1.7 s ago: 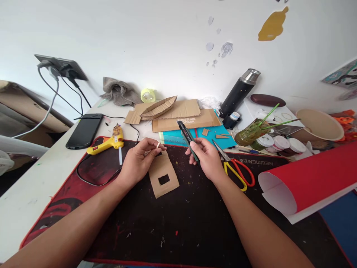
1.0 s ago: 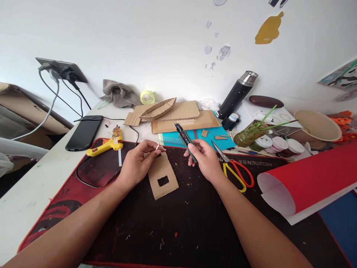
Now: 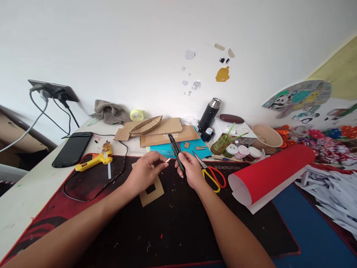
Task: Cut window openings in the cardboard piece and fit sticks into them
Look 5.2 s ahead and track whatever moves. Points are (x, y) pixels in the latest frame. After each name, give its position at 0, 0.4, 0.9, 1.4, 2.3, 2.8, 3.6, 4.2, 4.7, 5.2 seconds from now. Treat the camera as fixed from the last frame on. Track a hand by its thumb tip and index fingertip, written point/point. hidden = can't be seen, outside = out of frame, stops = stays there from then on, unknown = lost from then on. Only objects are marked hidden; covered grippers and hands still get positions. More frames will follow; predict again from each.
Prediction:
green and black utility knife: (177, 153) (183, 164) (188, 173) (188, 172) (186, 177) stops
small wooden stick: (166, 162) (170, 163) (171, 168) (171, 168) (172, 167) (172, 167) (172, 170) stops
left hand: (168, 162)/(166, 164) (170, 166)/(171, 168) (172, 168)/(173, 171) (172, 168)/(173, 171) (172, 169)/(173, 171) stops
right hand: (179, 152)/(178, 157) (185, 164)/(183, 167) (189, 171)/(187, 176) (188, 177)/(185, 170) (188, 184)/(184, 174) (188, 184)/(183, 175) (190, 186)/(184, 174) stops

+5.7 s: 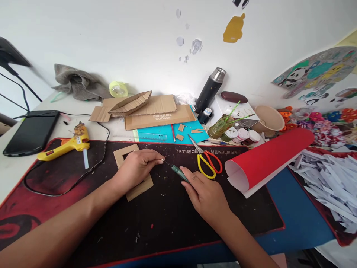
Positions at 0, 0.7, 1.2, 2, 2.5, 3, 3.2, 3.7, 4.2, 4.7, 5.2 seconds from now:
green and black utility knife: (178, 172) (179, 175) (179, 175) (178, 175) (181, 176) (183, 175) (182, 176) (184, 176) (181, 176) (184, 177) (182, 175)

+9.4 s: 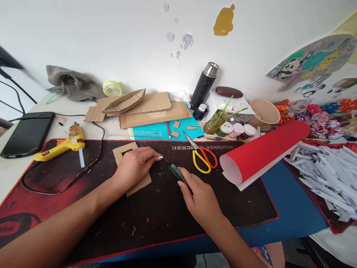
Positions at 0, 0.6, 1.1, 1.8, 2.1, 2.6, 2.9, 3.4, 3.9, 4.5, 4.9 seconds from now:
green and black utility knife: (177, 172) (174, 166) (173, 162) (175, 163) (175, 163) (173, 163) (176, 163) (173, 165) (174, 164) (172, 164) (172, 163)
small wooden stick: (160, 157) (158, 152) (157, 149) (158, 150) (160, 152) (158, 150) (160, 151) (157, 152) (158, 151) stops
left hand: (159, 155)/(158, 159) (158, 152)/(160, 154) (157, 150)/(159, 152) (159, 151)/(161, 152) (159, 152)/(161, 155) (159, 150)/(161, 152) (159, 151)/(160, 155) (158, 152)/(160, 155) (158, 152)/(160, 154) stops
right hand: (181, 181)/(176, 168) (178, 175)/(173, 161) (178, 172)/(173, 158) (180, 173)/(175, 158) (178, 173)/(174, 160) (179, 172)/(174, 159) (178, 172)/(174, 159) (176, 174)/(171, 163) (177, 174)/(172, 163) (175, 174)/(171, 162) (174, 173)/(169, 161)

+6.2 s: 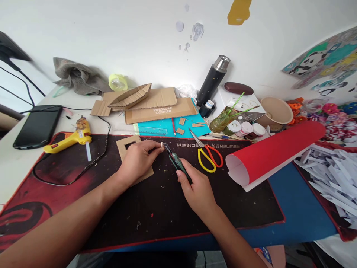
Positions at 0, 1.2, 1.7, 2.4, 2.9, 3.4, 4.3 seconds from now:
green and black utility knife: (177, 161) (177, 162) (182, 160) (164, 140) (152, 138) stops
small wooden stick: (162, 146) (163, 147) (156, 141) (126, 132) (137, 138) (144, 149) (146, 153)
left hand: (163, 146)/(164, 149) (163, 148)/(164, 150) (158, 142)/(158, 145) (131, 134)/(131, 139) (137, 144)/(140, 146) (137, 150)/(141, 146) (145, 164)/(148, 144)
right hand: (179, 171)/(174, 159) (181, 172)/(176, 158) (184, 167)/(179, 155) (169, 147)/(169, 138) (147, 136)/(146, 140) (146, 143)/(148, 147) (152, 141)/(156, 147)

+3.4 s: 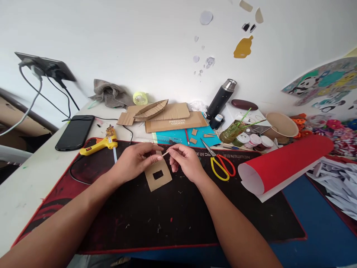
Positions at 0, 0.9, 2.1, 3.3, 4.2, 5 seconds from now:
small wooden stick: (166, 153) (168, 157) (171, 169) (166, 154) (165, 151) (163, 154)
left hand: (161, 154)/(162, 151) (163, 168)/(166, 150) (166, 158)/(158, 160) (161, 150)/(163, 147) (162, 155)/(166, 149) (163, 155)/(166, 151)
right hand: (169, 148)/(168, 153) (175, 146)/(176, 152) (166, 160)/(168, 162) (168, 156)/(172, 160) stops

